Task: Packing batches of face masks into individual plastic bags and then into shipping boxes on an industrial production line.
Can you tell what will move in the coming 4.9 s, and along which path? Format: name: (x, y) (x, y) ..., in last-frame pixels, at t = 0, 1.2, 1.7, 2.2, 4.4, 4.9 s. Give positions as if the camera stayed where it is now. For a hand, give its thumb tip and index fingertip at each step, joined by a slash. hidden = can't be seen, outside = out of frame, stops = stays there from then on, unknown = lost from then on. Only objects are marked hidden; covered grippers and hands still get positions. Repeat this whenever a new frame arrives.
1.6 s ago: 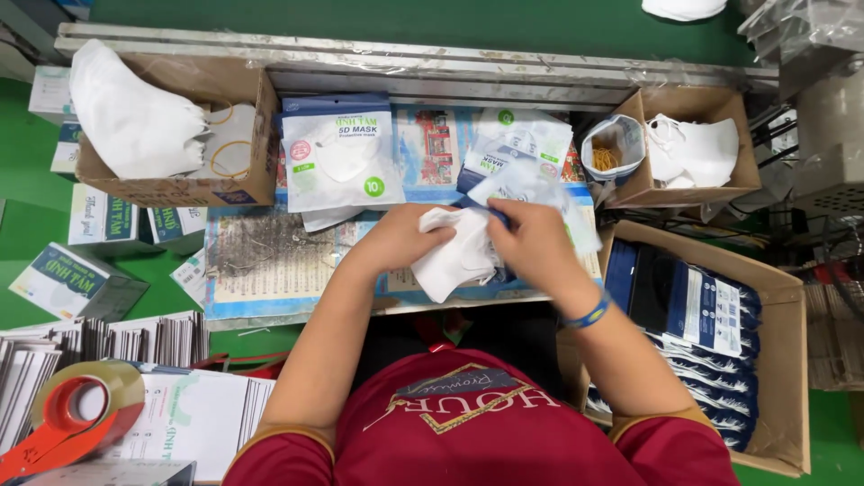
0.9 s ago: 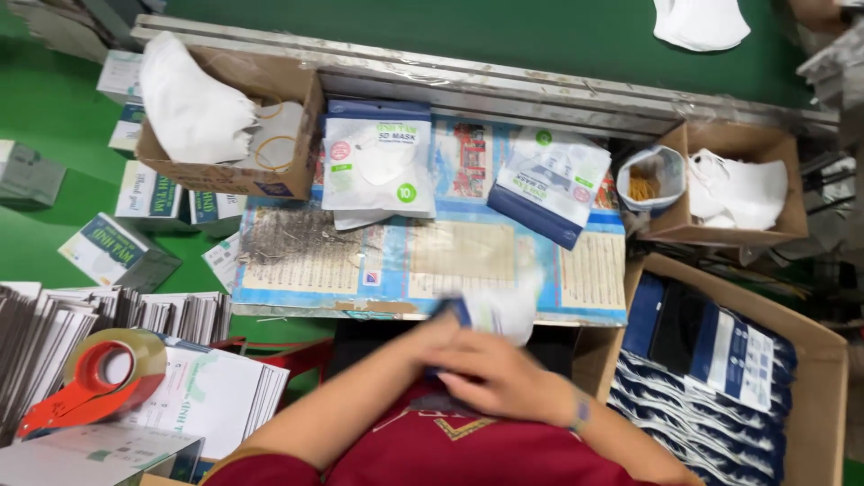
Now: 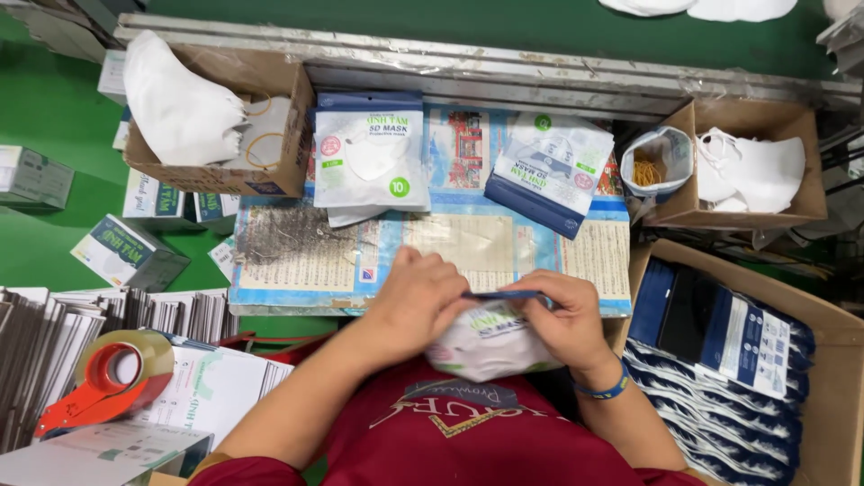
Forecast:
white and blue plastic mask bag: (493, 335) (362, 144) stops
left hand: (468, 300)/(459, 293) (554, 387)/(570, 391) (553, 370)/(558, 372) (507, 266)/(523, 258) unknown
right hand: (520, 298)/(507, 290) outside (808, 15)/outside (635, 107)/(623, 102) (630, 52)/(643, 38) outside

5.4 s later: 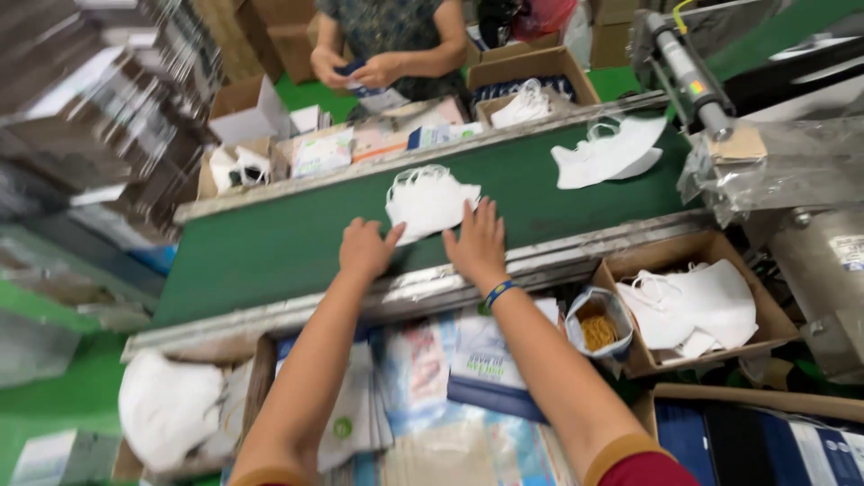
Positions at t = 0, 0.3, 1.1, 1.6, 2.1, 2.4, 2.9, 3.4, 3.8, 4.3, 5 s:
bunch of white face masks: (429, 203) (448, 178) outside outside outside outside outside outside outside outside hidden
white and blue plastic mask bag: (493, 364) (493, 364) (493, 364) (493, 364) (493, 364) (493, 364) (509, 378) (495, 394) (485, 417) (473, 458) outside
left hand: (403, 227)/(379, 228) (449, 190)/(436, 176) outside/(415, 434) outside/(442, 472) outside/(442, 465) outside outside/(499, 422) outside/(495, 420) outside/(461, 458) (438, 482)/(445, 455) outside
right hand: (446, 230)/(470, 200) (443, 223)/(460, 200) outside/(459, 471) outside/(466, 474) outside/(499, 481) (518, 431)/(509, 419) (509, 418)/(517, 418) (491, 413)/(480, 401) (496, 447)/(485, 438) outside/(428, 473) outside

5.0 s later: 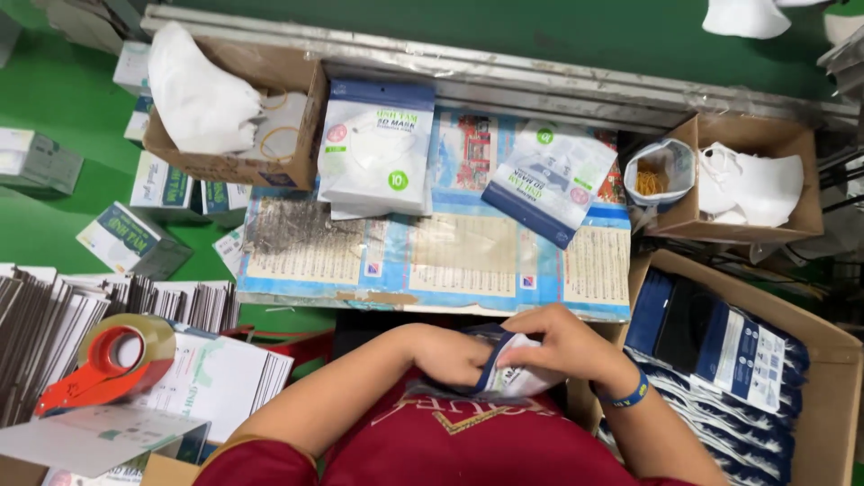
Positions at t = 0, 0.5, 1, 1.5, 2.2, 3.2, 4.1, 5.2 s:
white and blue plastic mask bag: (516, 364) (517, 320) (510, 293) (428, 231) (376, 126) (407, 227) outside outside
stack of filled mask bags: (377, 153) (377, 153) (377, 153) (377, 153) (377, 153) (407, 201) outside outside
left hand: (488, 388)/(506, 380) (499, 302)/(490, 296) (469, 272)/(450, 267) (385, 202)/(369, 197) (355, 91)/(349, 57) (393, 245)/(361, 170) outside (140, 468)/(75, 475)
right hand: (506, 364)/(499, 339) (524, 303)/(524, 298) (540, 271)/(536, 271) (479, 184)/(479, 181) (423, 64)/(432, 87) (421, 251)/(416, 177) (365, 359)/(322, 335) (418, 306)/(370, 290)

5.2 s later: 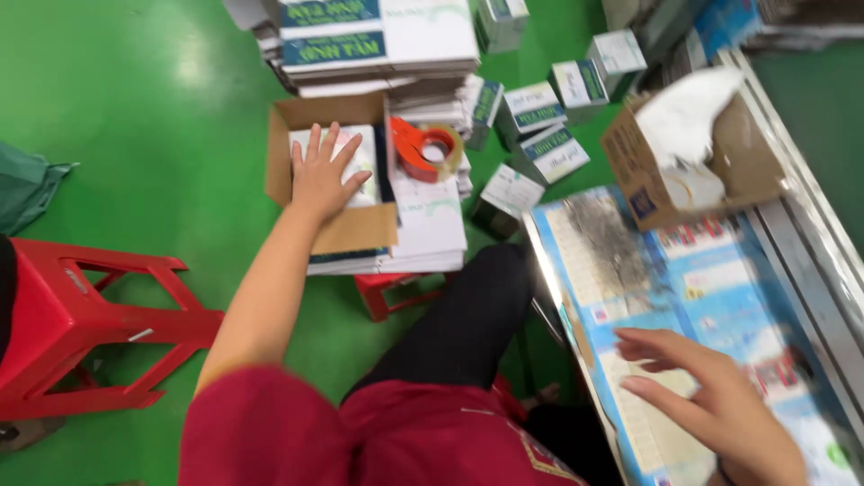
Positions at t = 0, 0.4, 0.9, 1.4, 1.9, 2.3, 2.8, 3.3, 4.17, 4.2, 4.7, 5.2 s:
white and blue plastic mask bag: (344, 165) (372, 169) hidden hidden hidden hidden hidden hidden hidden hidden hidden hidden
stack of filled mask bags: (344, 167) (379, 178) hidden hidden hidden hidden hidden hidden hidden hidden hidden hidden
white printed cardboard box: (333, 175) (351, 177) (354, 162) (350, 175) (362, 172) (362, 167) (362, 172) (362, 172) (361, 163) (361, 164) (375, 159) (369, 172)
orange tape dispenser: (424, 149) (424, 149) (424, 149) (424, 149) (460, 137) (408, 159) (397, 162) (397, 157) (422, 165) (439, 167) (493, 217) (435, 126)
left hand: (370, 181)/(357, 142) (380, 232)/(346, 185) (347, 202)/(330, 167) (325, 202)/(323, 181) (339, 188)/(341, 173) (350, 170)/(345, 151) (375, 157)/(387, 169) (348, 146)/(355, 160) (350, 154)/(341, 129) (349, 154)/(341, 130) (350, 163)/(344, 137) (369, 196)/(370, 165)
right hand: (633, 384)/(623, 331) (407, 198)/(417, 155) (413, 174)/(407, 172) (403, 164)/(402, 157) (464, 156)/(475, 152) (423, 161)/(437, 173) (420, 174)/(436, 186) (412, 163)/(447, 181) (446, 180)/(486, 199) (463, 182)/(498, 200) (500, 194)/(502, 222) (437, 163)/(440, 141)

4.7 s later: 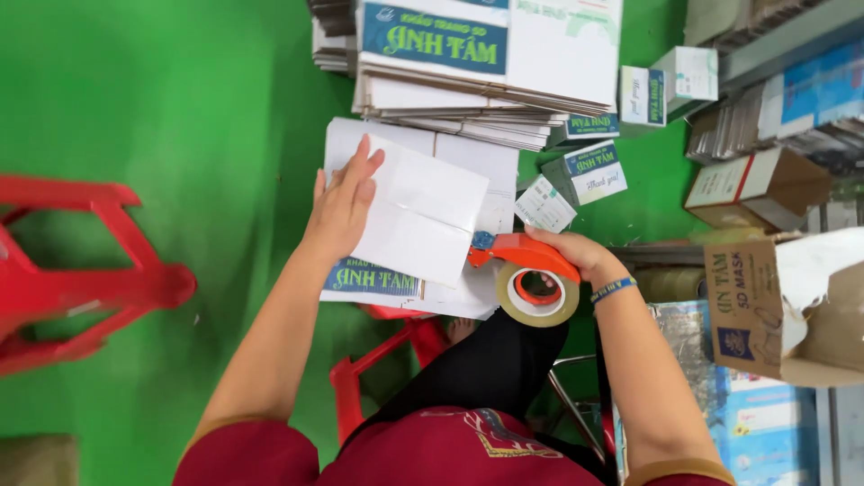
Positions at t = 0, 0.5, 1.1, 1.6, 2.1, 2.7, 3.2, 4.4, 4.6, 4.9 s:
white printed cardboard box: (416, 211) (402, 218) (386, 237) outside hidden hidden hidden hidden hidden hidden
orange tape dispenser: (529, 273) (508, 190) stops
white printed cardboard box: (489, 40) (489, 40) (489, 40) (489, 40) (462, 23) (390, 264) (404, 290) (413, 260) (441, 255) (414, 235)
left hand: (372, 180)/(366, 138) (389, 223)/(395, 185) (315, 246)/(337, 237) outside (495, 96)/(500, 73) (443, 287)/(474, 261) (391, 380)/(403, 349) (343, 235)/(300, 181) (310, 248)/(322, 207) (335, 258)/(325, 232)
right hand: (533, 227)/(524, 251) (479, 198)/(486, 167) (422, 268)/(434, 235) (834, 36)/outside (727, 261)/(738, 228) (464, 290)/(457, 244) (473, 205)/(486, 171) (389, 279)/(397, 206) (403, 258)/(404, 209) (412, 207)/(394, 199)

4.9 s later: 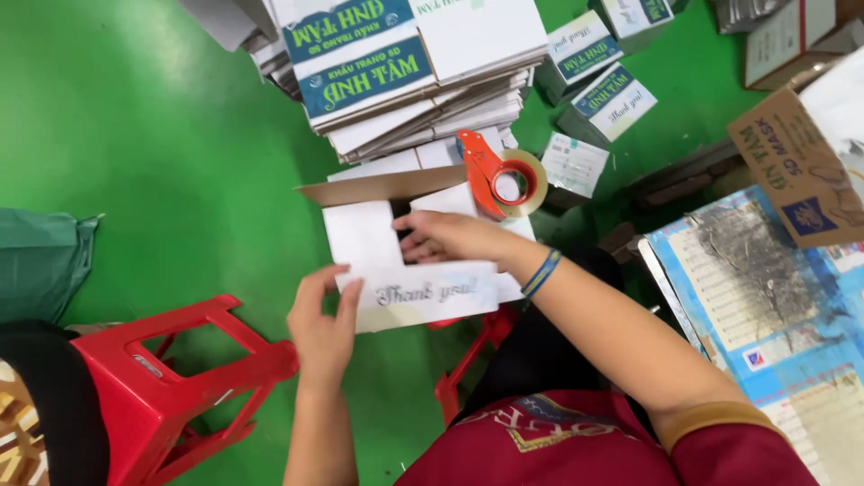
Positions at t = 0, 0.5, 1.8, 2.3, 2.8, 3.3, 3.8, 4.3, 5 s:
orange tape dispenser: (499, 177) (499, 177) (575, 236) (529, 209) (549, 229) (537, 234) (502, 235) (492, 246) (476, 249)
white printed cardboard box: (405, 252) (384, 235) (423, 279) (402, 265) (399, 282) (399, 282) (399, 282) (399, 282) (406, 278)
left hand: (362, 291)/(348, 270) (343, 265)/(319, 234) (420, 246)/(401, 198) (394, 216)/(389, 184) (452, 191)/(471, 202) (449, 201)/(457, 211) (390, 165)/(392, 174) (405, 175)/(402, 185) (406, 203)/(399, 153)
right hand: (412, 228)/(402, 225) (402, 270)/(401, 235) (610, 246)/(599, 233) (573, 192)/(564, 206) (575, 223)/(573, 225) (565, 235)/(565, 236) (524, 217)/(536, 239) (491, 221)/(528, 241) (475, 219)/(513, 238)

